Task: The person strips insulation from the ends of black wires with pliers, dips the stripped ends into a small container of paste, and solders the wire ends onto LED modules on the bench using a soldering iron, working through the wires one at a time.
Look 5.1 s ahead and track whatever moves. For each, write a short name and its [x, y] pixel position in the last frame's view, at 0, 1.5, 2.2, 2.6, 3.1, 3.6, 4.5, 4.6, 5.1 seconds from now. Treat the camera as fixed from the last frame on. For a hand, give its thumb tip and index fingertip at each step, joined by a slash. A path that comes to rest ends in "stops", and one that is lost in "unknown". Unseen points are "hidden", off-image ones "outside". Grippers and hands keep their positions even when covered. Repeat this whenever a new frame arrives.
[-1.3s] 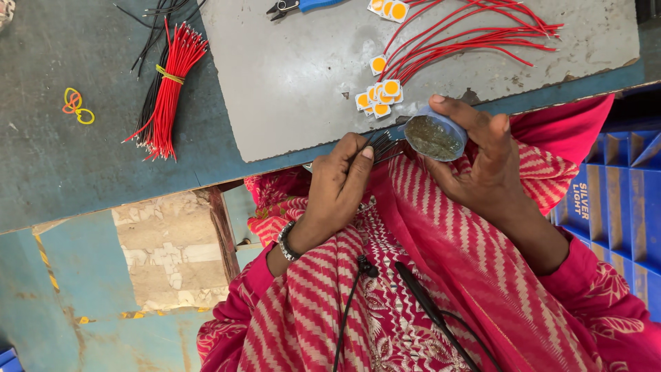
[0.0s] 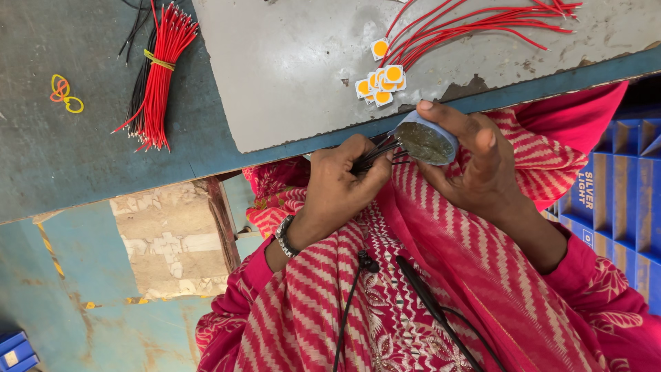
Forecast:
small blue paste container: [426, 141] [439, 130] [425, 140] [421, 142] [424, 142] [439, 132] [449, 123] [448, 124] [441, 128]
right hand: [414, 151]/[489, 128] [424, 140]/[504, 114] [413, 150]/[485, 133] [413, 150]/[476, 138] [417, 150]/[476, 142] [427, 141]/[501, 127] [433, 134]/[522, 107] [432, 136]/[519, 106] [428, 138]/[507, 110]

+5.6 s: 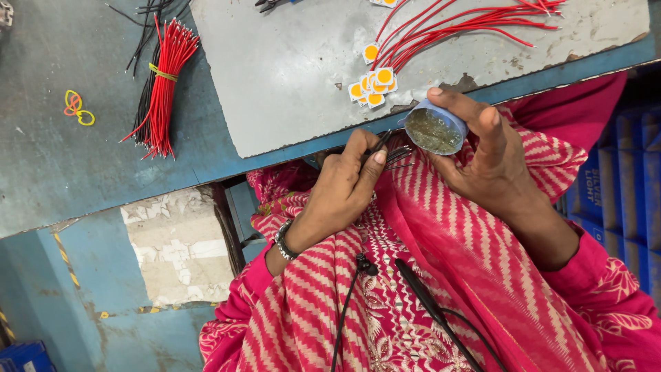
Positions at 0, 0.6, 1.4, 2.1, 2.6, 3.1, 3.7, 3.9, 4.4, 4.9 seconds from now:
bunch of black wires: [372, 153] [376, 153] [372, 134] [369, 141] [367, 144] [366, 144] stops
small blue paste container: [435, 129] [438, 126] [448, 120] [439, 129] [428, 138] [425, 141] [418, 146] [415, 149] [423, 142] [426, 138]
left hand: [383, 152]/[377, 150] [385, 157]/[383, 150] [380, 151]/[393, 142] [387, 155]/[383, 152] [382, 159]/[376, 158] [379, 162]/[374, 160] [374, 160]/[361, 163] [373, 160]/[361, 161] [373, 162]/[369, 160] [371, 164]/[368, 163]
right hand: [423, 140]/[489, 112] [425, 138]/[493, 107] [432, 132]/[514, 97] [425, 140]/[495, 113] [416, 148]/[483, 125] [414, 152]/[477, 128] [410, 160]/[464, 136] [408, 161]/[459, 139] [411, 155]/[467, 129] [412, 151]/[475, 126]

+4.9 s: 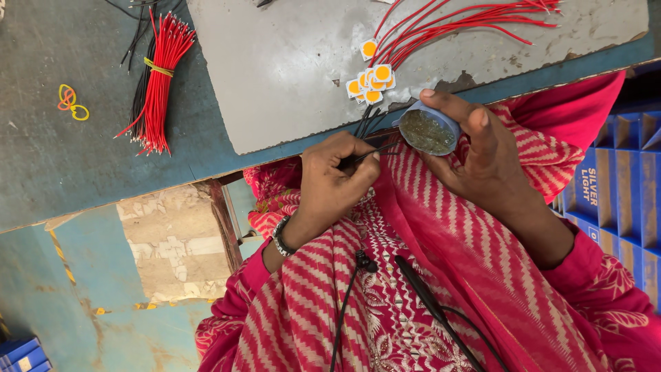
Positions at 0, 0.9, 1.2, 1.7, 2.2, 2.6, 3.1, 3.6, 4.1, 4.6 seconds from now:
bunch of black wires: [362, 136] [358, 138] [358, 139] [352, 135] [356, 133] [355, 134] [352, 139] [355, 139] [361, 140] [350, 149]
small blue paste container: [429, 129] [408, 145] [406, 148] [410, 144] [407, 146] [405, 147] [412, 145] [407, 150] [407, 150] [411, 160]
left hand: [371, 156]/[369, 156] [366, 158]/[354, 163] [367, 159]/[354, 163] [364, 154]/[354, 158] [367, 153]/[359, 154] [368, 154]/[358, 154] [365, 155]/[355, 159] [375, 159]/[365, 156] [379, 158]/[368, 158] [362, 167]/[357, 168]
right hand: [414, 143]/[480, 114] [404, 157]/[444, 143] [402, 162]/[435, 149] [404, 154]/[449, 139] [401, 158]/[446, 141] [399, 158]/[444, 144] [407, 154]/[454, 142] [401, 159]/[449, 147] [401, 158]/[449, 147] [405, 164]/[459, 152]

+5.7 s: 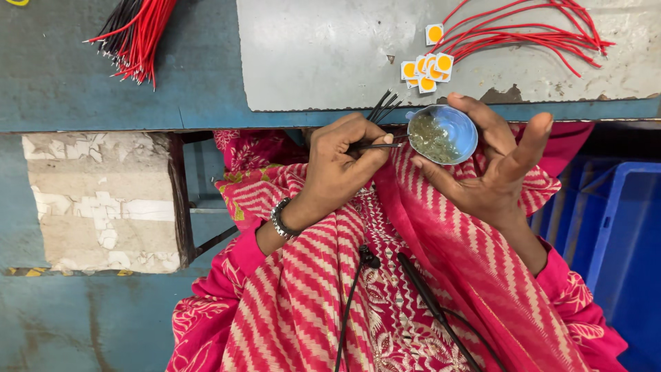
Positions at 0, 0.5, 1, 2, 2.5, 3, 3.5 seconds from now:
bunch of black wires: [370, 124] [370, 127] [337, 40] [317, 64] [313, 58] [336, 60] [377, 62]
small blue paste container: [442, 134] [502, 115] outside outside stops
left hand: [384, 144]/[380, 141] [393, 140]/[386, 135] [370, 33]/[371, 22] [345, 51]/[339, 38] [336, 54]/[332, 29] [365, 58]/[356, 45] [408, 64]/[406, 45]
right hand: [419, 160]/[543, 121] [457, 140]/[633, 102] outside [423, 193]/[411, 177] outside outside outside

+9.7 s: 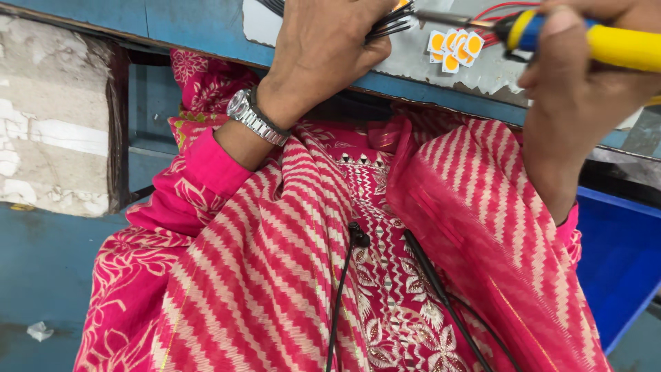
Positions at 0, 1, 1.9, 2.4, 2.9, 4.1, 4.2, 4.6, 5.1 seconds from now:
bunch of black wires: hidden [326, 25] [302, 8] [302, 5] outside outside outside outside outside
yellow and blue soldering iron: [584, 40] outside outside outside outside outside outside outside [490, 13]
LED module with red wire: [401, 5] [375, 8] [378, 9] [381, 8] outside outside outside outside hidden
right hand: [577, 47]/[571, 39] outside [653, 47]/outside [641, 38]/[647, 45] outside outside [446, 18]/outside [428, 23]/outside [463, 15]/outside

